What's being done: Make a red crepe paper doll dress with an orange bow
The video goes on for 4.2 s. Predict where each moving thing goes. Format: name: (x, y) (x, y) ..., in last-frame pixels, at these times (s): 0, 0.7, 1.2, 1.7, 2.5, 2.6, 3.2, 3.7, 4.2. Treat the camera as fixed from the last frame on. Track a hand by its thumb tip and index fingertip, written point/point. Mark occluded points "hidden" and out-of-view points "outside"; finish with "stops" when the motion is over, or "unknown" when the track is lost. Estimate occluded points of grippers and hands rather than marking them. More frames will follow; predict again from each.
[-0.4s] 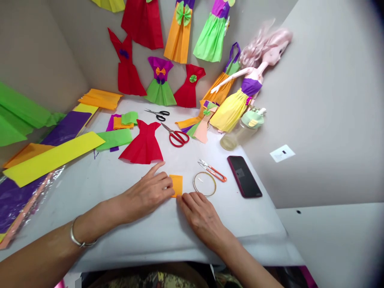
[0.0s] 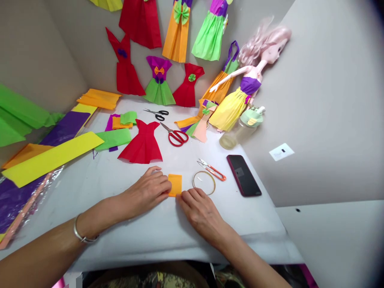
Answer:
left hand: (168, 192)/(167, 195) (172, 196)/(168, 197) (170, 191)/(169, 196) (169, 191)/(168, 195) (166, 187)/(162, 195) (165, 187)/(162, 196) (170, 190)/(179, 178) (165, 189)/(170, 196) (171, 193)/(171, 195)
right hand: (185, 203)/(180, 203) (181, 195)/(181, 201) (178, 198)/(179, 197) (179, 196)/(178, 198) (182, 201)/(180, 204) (183, 203)/(179, 205) (184, 207)/(177, 204) (181, 201)/(179, 204) (181, 196)/(180, 202)

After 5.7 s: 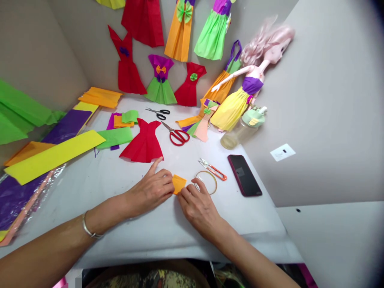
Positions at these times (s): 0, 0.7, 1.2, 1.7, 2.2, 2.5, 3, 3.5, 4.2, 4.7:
right hand: (183, 196)/(181, 202) (180, 192)/(181, 194) (179, 196)/(179, 198) (180, 195)/(176, 198) (182, 193)/(180, 199) (184, 196)/(182, 202) (187, 204)/(179, 204) (183, 200)/(180, 204) (181, 192)/(180, 196) (180, 196)/(178, 197)

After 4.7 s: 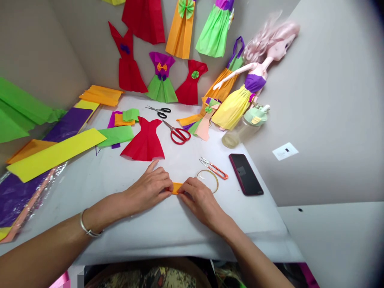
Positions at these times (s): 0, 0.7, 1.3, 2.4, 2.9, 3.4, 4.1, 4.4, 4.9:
small orange crepe paper piece: (177, 188) (176, 186) (178, 185) (176, 186) (180, 185) (174, 180) (175, 180) (162, 153) (151, 140)
orange-handled thread snips: (215, 168) (215, 168) (215, 168) (215, 168) (215, 168) (215, 168) (215, 168) (211, 164) (205, 153)
left hand: (171, 191)/(169, 193) (168, 185)/(167, 190) (169, 187)/(169, 193) (174, 190)/(169, 192) (176, 189)/(171, 192) (173, 178)/(169, 176) (170, 180)/(167, 182) (160, 155)/(159, 157) (152, 147)/(148, 145)
right hand: (181, 194)/(179, 196) (184, 189)/(182, 193) (186, 196)/(183, 198) (184, 190)/(182, 194) (180, 192)/(177, 184) (172, 173)/(173, 176) (177, 166)/(176, 172) (215, 163)/(211, 162) (207, 155)/(203, 156)

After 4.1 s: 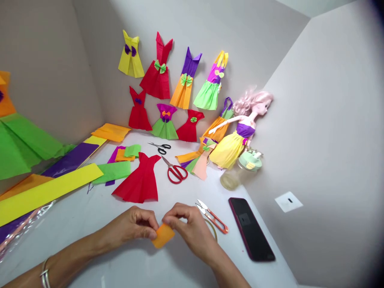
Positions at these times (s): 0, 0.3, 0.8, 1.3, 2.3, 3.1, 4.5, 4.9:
small orange crepe paper piece: (163, 235) (154, 199) (144, 183) (140, 179) (146, 188) (146, 188) (149, 194) (149, 194)
orange-handled thread snips: (213, 217) (207, 210) (201, 198) (152, 197) (154, 203) stops
left hand: (157, 234)/(155, 235) (151, 202)/(150, 202) (144, 191)/(140, 188) (139, 188)/(136, 185) (144, 195)/(144, 194) (145, 196)/(145, 196) (148, 201)/(149, 202) (148, 202)/(147, 204)
right hand: (167, 217)/(165, 224) (212, 211)/(207, 209) (202, 201)/(197, 202) (148, 202)/(150, 206) (150, 207)/(153, 211) (152, 207)/(155, 211) stops

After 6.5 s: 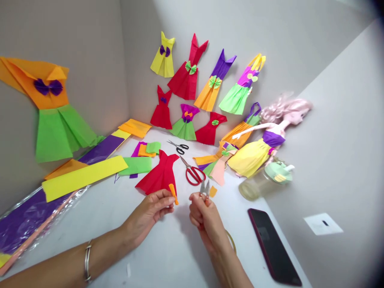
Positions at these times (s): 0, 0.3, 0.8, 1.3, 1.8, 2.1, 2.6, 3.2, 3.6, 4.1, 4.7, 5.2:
small orange crepe paper piece: (173, 194) (175, 195) (175, 199) (173, 194) (173, 196) (174, 196) (176, 199) (175, 198) (164, 192) (174, 193) (175, 197) (176, 199)
orange-handled thread snips: (205, 194) (194, 202) (193, 201) (179, 201) (180, 203) (180, 203) (190, 195) (190, 202) (199, 198) (196, 204) (189, 205) (188, 205)
left hand: (175, 199)/(173, 201) (177, 202)/(176, 203) (176, 199)/(176, 199) (174, 198)/(172, 199) (175, 200)/(173, 202) (177, 201)/(175, 202) (175, 197)/(173, 199) (177, 200)/(175, 203) (162, 185)/(162, 187) (173, 191)/(171, 192) (180, 203)/(178, 204) (177, 200)/(175, 203)
right hand: (194, 193)/(195, 204) (178, 205)/(179, 209) (178, 207)/(178, 212) (179, 206)/(179, 212) (179, 208)/(179, 214) (180, 207)/(178, 213) (190, 195)/(181, 204) (178, 205)/(179, 210) (189, 199)/(187, 206) (179, 207)/(181, 201) (178, 205)/(177, 211) (177, 208)/(179, 209)

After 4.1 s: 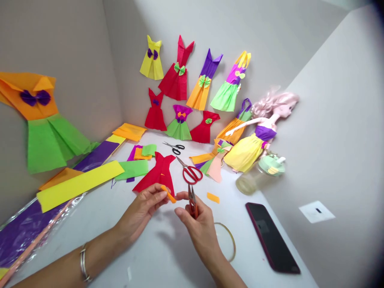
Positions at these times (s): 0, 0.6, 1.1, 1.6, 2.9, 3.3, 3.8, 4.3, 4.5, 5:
small orange crepe paper piece: (169, 194) (171, 198) (171, 199) (176, 207) (170, 191) (177, 205) (181, 214) (181, 218) (182, 220) (184, 226)
orange-handled thread snips: (193, 202) (187, 204) (186, 204) (190, 202) (177, 262) stops
thin tape roll: (223, 242) (223, 242) (223, 242) (223, 242) (220, 248) (189, 204) (187, 206) (191, 208) (189, 212) (187, 215)
left hand: (168, 192)/(166, 192) (175, 202)/(173, 204) (173, 200)/(171, 203) (175, 206)/(173, 205) (167, 194)/(167, 195) (175, 205)/(174, 209) (178, 213)/(176, 216) (178, 218)/(176, 221) (179, 219)/(177, 223) (182, 226)/(180, 230)
right hand: (175, 207)/(177, 200) (174, 205)/(174, 211) (173, 208)/(175, 209) (179, 206)/(181, 212) (227, 230)/(224, 233) (194, 201)/(194, 201) (194, 205)/(190, 210) (201, 206)/(197, 215) (196, 211)/(193, 223) (194, 219)/(188, 228)

